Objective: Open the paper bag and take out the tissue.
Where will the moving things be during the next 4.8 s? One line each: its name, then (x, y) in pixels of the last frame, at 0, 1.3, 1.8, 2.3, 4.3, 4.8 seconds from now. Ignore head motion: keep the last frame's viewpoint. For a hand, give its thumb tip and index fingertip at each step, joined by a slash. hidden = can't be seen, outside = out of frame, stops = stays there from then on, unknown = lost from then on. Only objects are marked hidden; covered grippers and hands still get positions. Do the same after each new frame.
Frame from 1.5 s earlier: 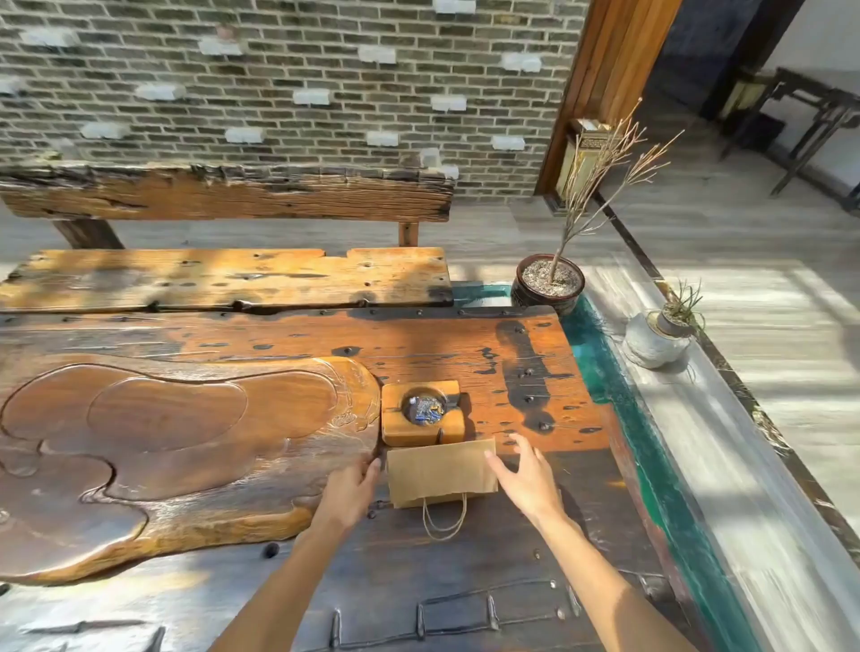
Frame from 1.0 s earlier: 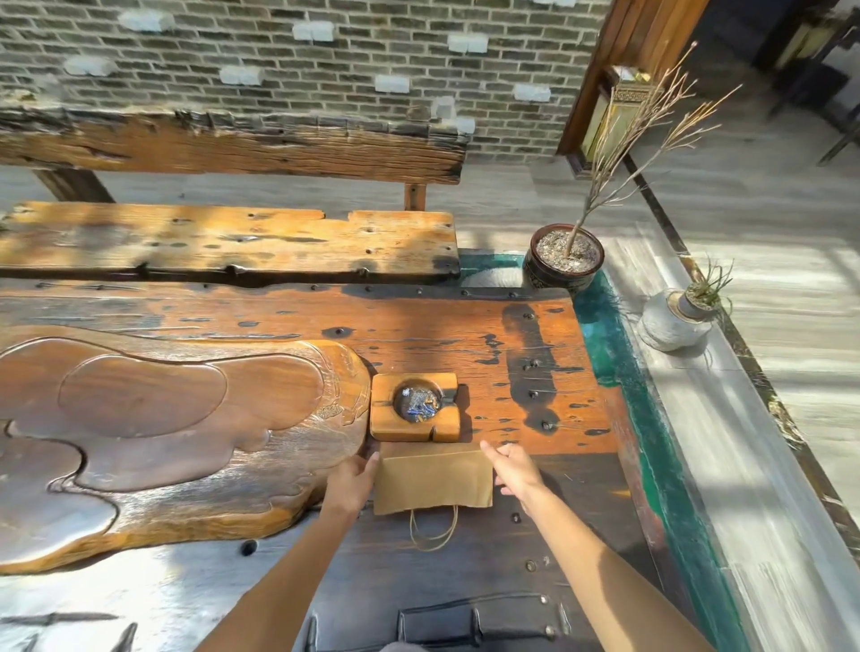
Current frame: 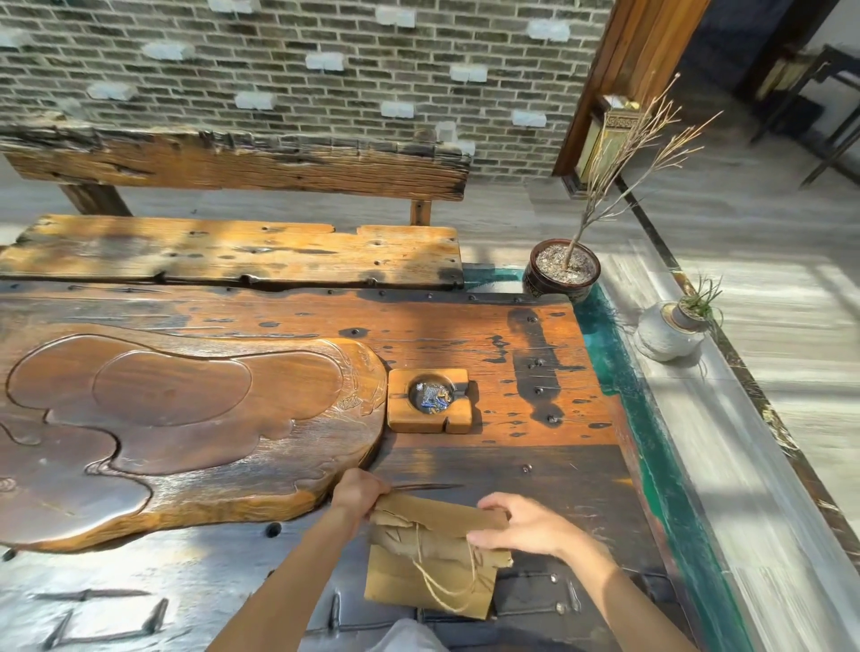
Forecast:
brown paper bag: (435, 553) (445, 565) (434, 564) (435, 560) (445, 524) (448, 523)
left hand: (385, 494)/(388, 500) (412, 535)/(394, 550) (398, 525)/(394, 542) (392, 532)/(393, 540) (383, 535)/(388, 469) (385, 537)/(388, 468)
right hand: (465, 535)/(474, 507) (483, 510)/(483, 515) (463, 559)/(493, 608) (460, 525)/(441, 517) (429, 537)/(424, 512) unknown

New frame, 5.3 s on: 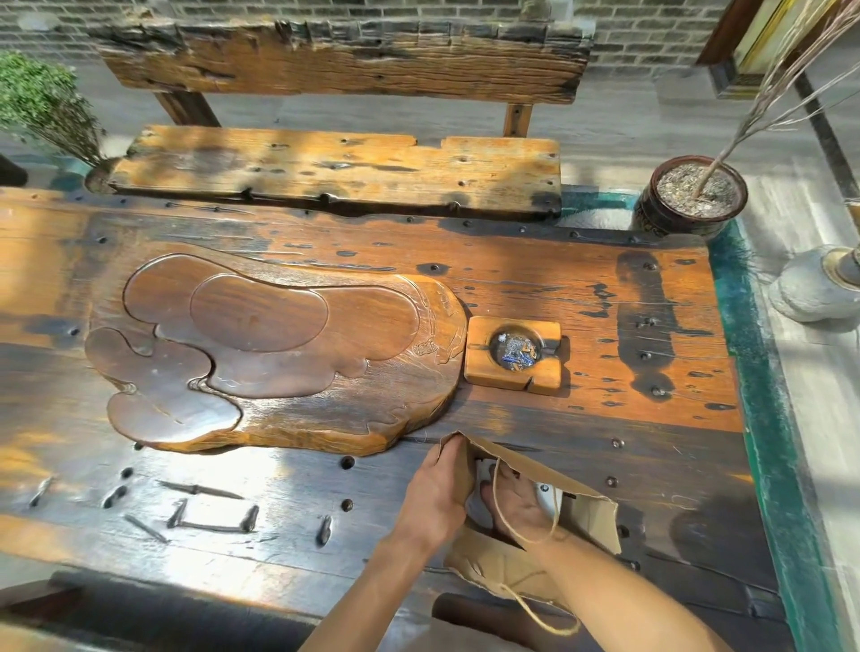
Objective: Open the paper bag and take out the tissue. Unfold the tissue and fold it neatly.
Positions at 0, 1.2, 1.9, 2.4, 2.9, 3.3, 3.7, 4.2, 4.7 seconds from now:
brown paper bag: (531, 522) (551, 537) hidden hidden hidden hidden hidden hidden hidden
white tissue: (480, 500) (550, 487) (568, 442) (598, 401) (691, 307) (618, 406) (531, 331) (634, 236) (614, 281)
left hand: (452, 502)/(461, 431) (505, 465)/(517, 464) (534, 398)/(532, 360) (538, 417)/(524, 329) (644, 271)/(680, 253) (713, 261)/(723, 263) unknown
right hand: (488, 488)/(484, 483) (575, 513)/(577, 513) (622, 508)/(597, 393) (685, 349)/(662, 342) (782, 206)/(747, 215) (692, 258)/(665, 164) (598, 253)/(582, 251) (677, 153)/(672, 127) (661, 251)/(650, 160)

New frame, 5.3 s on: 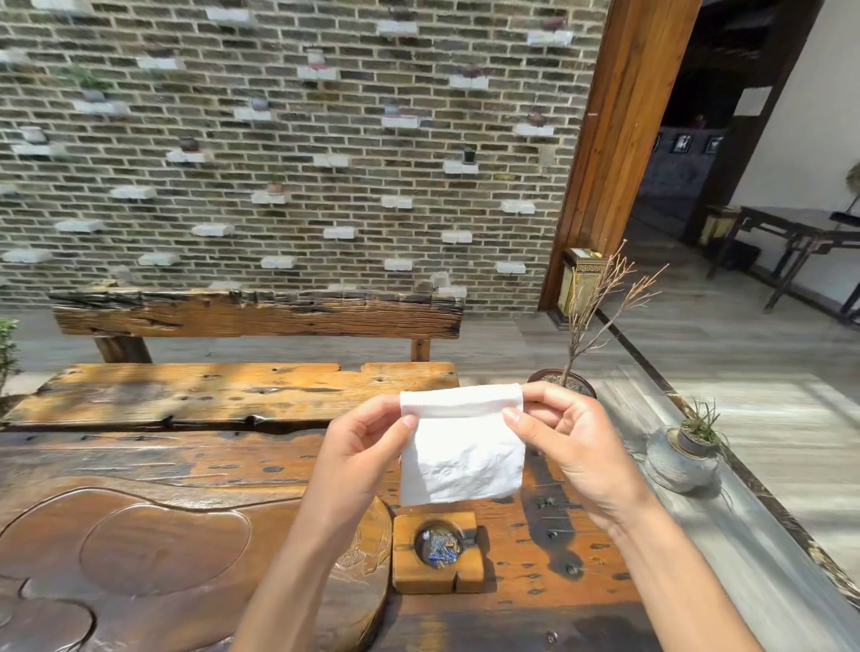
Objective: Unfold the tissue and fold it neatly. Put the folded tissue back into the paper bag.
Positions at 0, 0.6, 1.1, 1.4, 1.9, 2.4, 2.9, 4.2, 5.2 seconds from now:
white tissue: (462, 444) (465, 446) (484, 447) (477, 453) (476, 420) (484, 436) (497, 498) outside outside
left hand: (412, 415)/(432, 402) (400, 429)/(432, 425) (435, 397)/(432, 382) (456, 403)/(457, 405) (449, 392)/(451, 373) (469, 396)/(480, 394) (454, 459)/(462, 463) outside/(451, 614) outside
right hand: (506, 417)/(495, 394) (528, 401)/(512, 389) (504, 408)/(502, 405) (470, 408)/(478, 397) (503, 382)/(510, 385) (505, 390)/(470, 391) (498, 461)/(479, 468) outside (477, 648)/outside

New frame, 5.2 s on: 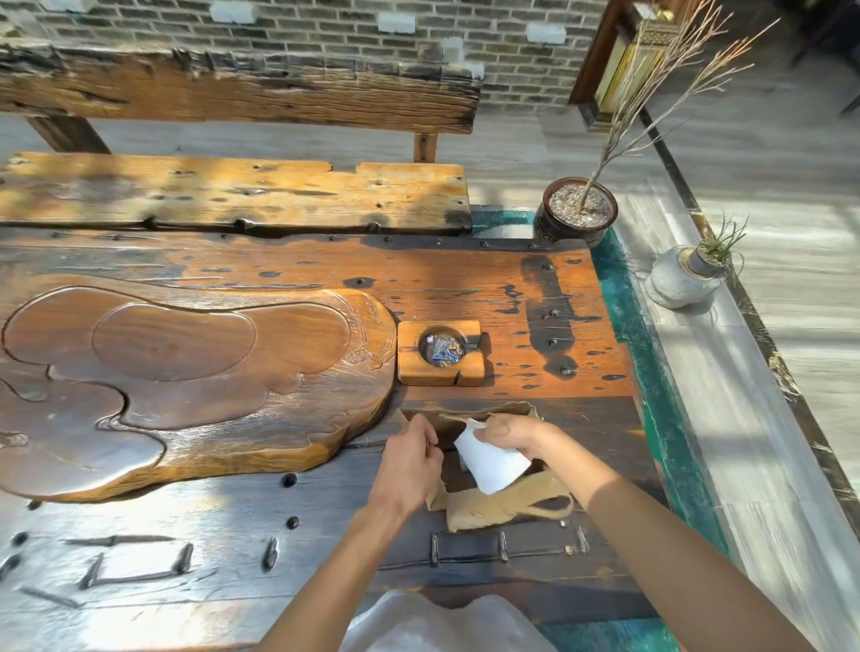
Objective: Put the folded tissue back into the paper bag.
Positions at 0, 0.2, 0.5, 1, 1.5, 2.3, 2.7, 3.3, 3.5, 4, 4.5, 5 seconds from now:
brown paper bag: (484, 470) (488, 470) (480, 472) (482, 474) (479, 480) (482, 472) (487, 464) (498, 460) (497, 464) (500, 465) (498, 466) (505, 458)
white tissue: (490, 458) (485, 466) (460, 458) (443, 463) (446, 458) (449, 450) stops
blue and white paper cup: hidden hidden hidden hidden hidden hidden (485, 460) (486, 457) (483, 458) (490, 466) (498, 463) (507, 460)
left hand: (426, 450)/(432, 447) (429, 453)/(432, 429) (429, 457)/(428, 409) (426, 461)/(426, 410) (419, 458)/(425, 408) (423, 453)/(425, 407) (425, 450)/(423, 403) (430, 447)/(425, 400) (428, 448)/(423, 403) (434, 445)/(432, 404) (434, 438)/(436, 401) (430, 441)/(451, 408)
right hand: (477, 431)/(481, 445) (474, 449)/(481, 458) (449, 443)/(463, 438) (442, 452)/(433, 471) (441, 450)/(449, 464) (456, 449)/(469, 463) (491, 464)/(497, 457) (505, 460)/(507, 457) (505, 458)/(502, 453) (512, 469)/(505, 471) (486, 479)/(495, 467) (532, 447)/(523, 449)

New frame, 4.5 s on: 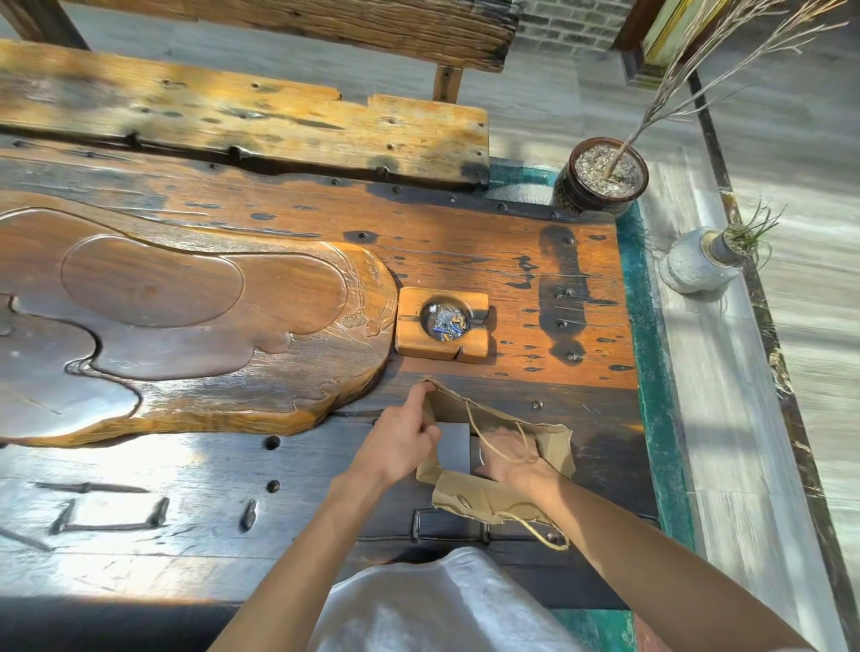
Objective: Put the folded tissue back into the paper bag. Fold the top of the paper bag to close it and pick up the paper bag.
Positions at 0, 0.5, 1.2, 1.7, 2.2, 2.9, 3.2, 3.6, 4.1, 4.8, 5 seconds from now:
brown paper bag: (494, 460) (502, 452) (498, 456) (494, 467) (481, 463) (481, 457) (484, 456) (504, 414) (581, 297) hidden hidden
left hand: (429, 427)/(435, 386) (425, 430)/(451, 396) (410, 373)/(420, 387) (444, 414)/(450, 430) (439, 452)/(441, 433) (440, 439)/(444, 441) (437, 444)/(436, 450) (447, 381)/(454, 381) (471, 191)/(449, 213) unknown
right hand: (478, 467)/(488, 455) (535, 449)/(523, 448) (593, 419)/(574, 433) (535, 442)/(537, 449) (531, 466)/(525, 446) (524, 457)/(519, 440) (538, 462)/(536, 452) (562, 400)/(573, 404) (708, 238)/(716, 268) unknown

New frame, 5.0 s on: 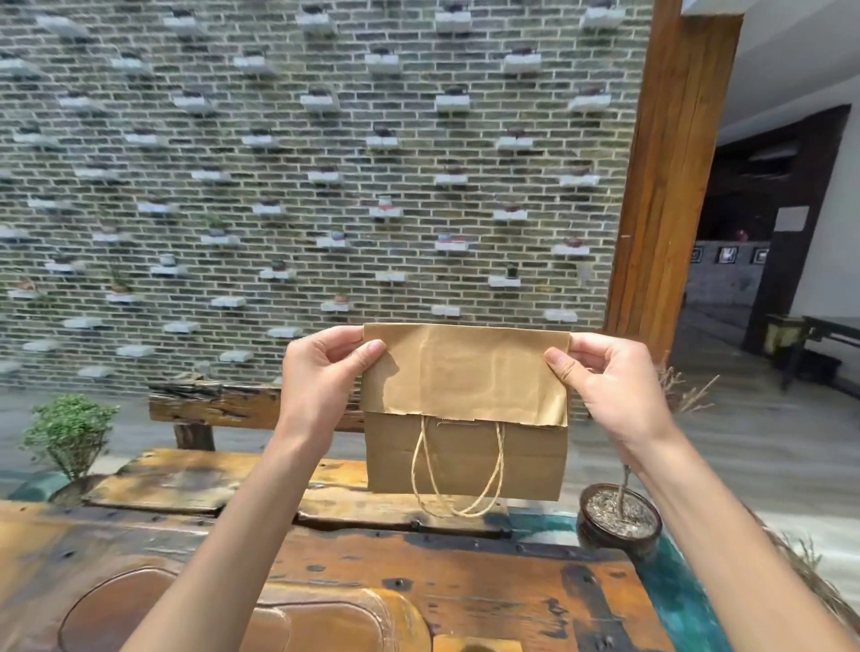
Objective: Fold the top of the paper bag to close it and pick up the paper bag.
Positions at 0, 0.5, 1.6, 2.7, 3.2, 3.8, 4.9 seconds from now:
brown paper bag: (465, 411) (203, 460) outside outside outside outside outside
left hand: (383, 343)/(382, 335) (95, 403)/(92, 388) outside outside outside outside outside
right hand: (544, 353)/(541, 348) (315, 380)/(304, 382) outside outside outside outside outside

